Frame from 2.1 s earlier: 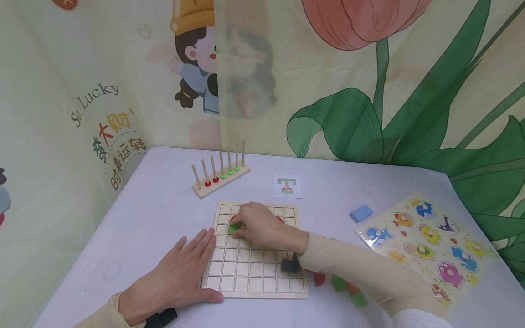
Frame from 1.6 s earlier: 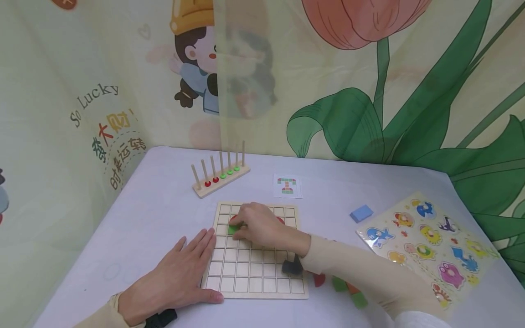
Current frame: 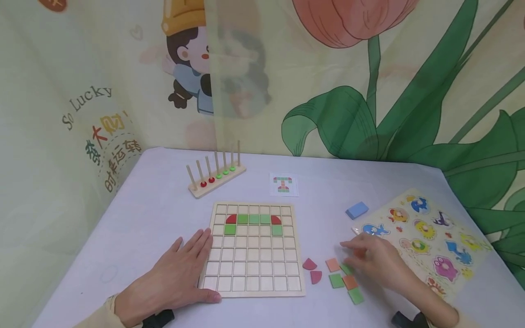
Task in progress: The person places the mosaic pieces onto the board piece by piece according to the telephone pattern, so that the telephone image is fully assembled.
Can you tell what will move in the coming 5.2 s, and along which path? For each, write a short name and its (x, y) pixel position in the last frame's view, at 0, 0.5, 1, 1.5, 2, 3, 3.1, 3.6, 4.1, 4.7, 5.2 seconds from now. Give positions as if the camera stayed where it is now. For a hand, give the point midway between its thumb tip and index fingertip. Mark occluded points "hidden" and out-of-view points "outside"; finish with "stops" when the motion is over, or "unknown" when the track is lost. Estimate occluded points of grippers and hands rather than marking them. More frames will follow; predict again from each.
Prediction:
orange square tile: (332, 265) (332, 262) (328, 256) (294, 245) (266, 230) (254, 231) stops
right hand: (340, 255) (326, 264) (322, 256) (289, 248) (261, 232) (249, 233) (249, 233) (262, 231) (311, 241) (358, 254) (357, 255)

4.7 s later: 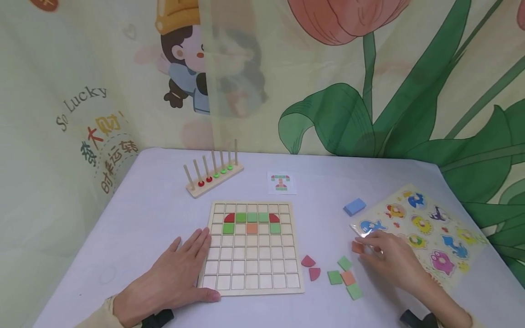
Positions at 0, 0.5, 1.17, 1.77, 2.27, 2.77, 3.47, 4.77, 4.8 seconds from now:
orange square tile: (358, 247) (356, 247) (348, 245) (300, 243) (258, 240) (252, 239) stops
right hand: (356, 250) (355, 251) (347, 246) (296, 246) (257, 244) (248, 241) (249, 243) (337, 269) (337, 270)

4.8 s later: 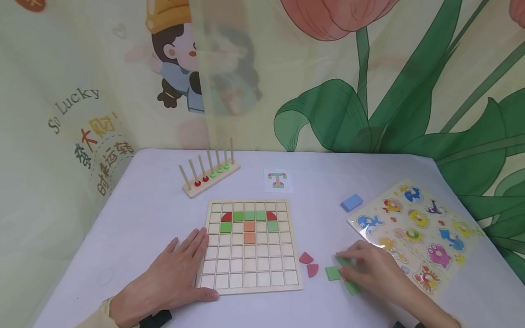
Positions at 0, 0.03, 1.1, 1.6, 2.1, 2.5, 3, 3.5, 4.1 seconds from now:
orange square tile: hidden hidden (343, 267) (341, 264) (305, 253) (261, 249) (249, 250) stops
right hand: (335, 266) (335, 266) (337, 272) (336, 268) (300, 256) (258, 251) (244, 252) (247, 256) (249, 252)

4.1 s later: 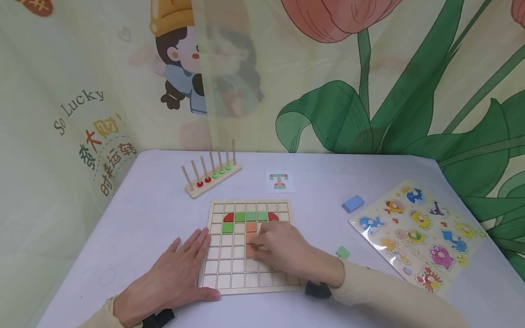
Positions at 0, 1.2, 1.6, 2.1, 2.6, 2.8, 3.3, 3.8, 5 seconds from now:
red quarter-circle tile: hidden (307, 259) (310, 252) (310, 250) (309, 249) (304, 245) (250, 253) (238, 253) (239, 253)
right hand: (250, 252) (304, 258) (307, 257) (306, 255) (306, 252) (300, 251) (250, 256) (235, 254) (255, 250)

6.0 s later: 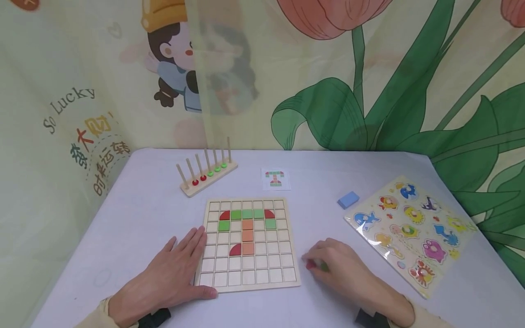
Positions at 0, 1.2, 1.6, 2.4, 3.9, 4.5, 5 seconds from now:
red quarter-circle tile: (310, 264) (305, 255) (281, 248) (260, 246) stops
light green square tile: (339, 248) (339, 248) (339, 248) (339, 248) (339, 248) (334, 246) (286, 247)
right hand: (305, 267) (301, 260) (278, 253) (253, 250) (331, 248) (332, 246) (283, 251)

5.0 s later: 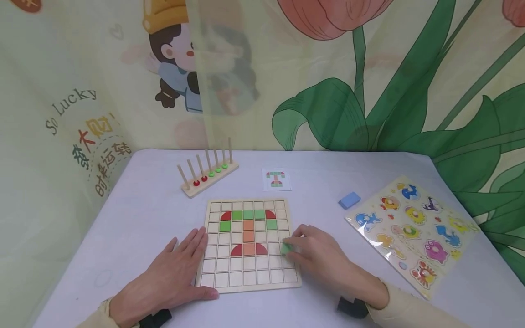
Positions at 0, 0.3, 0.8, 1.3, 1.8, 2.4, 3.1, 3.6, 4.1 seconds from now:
light green square tile: (286, 248) (254, 258) (238, 264) stops
green square tile: hidden hidden hidden hidden hidden hidden (326, 268) (316, 260) (265, 254)
right hand: (284, 252) (250, 262) (233, 267) (231, 268) (250, 259) (322, 262) (323, 272) (312, 263) (261, 257)

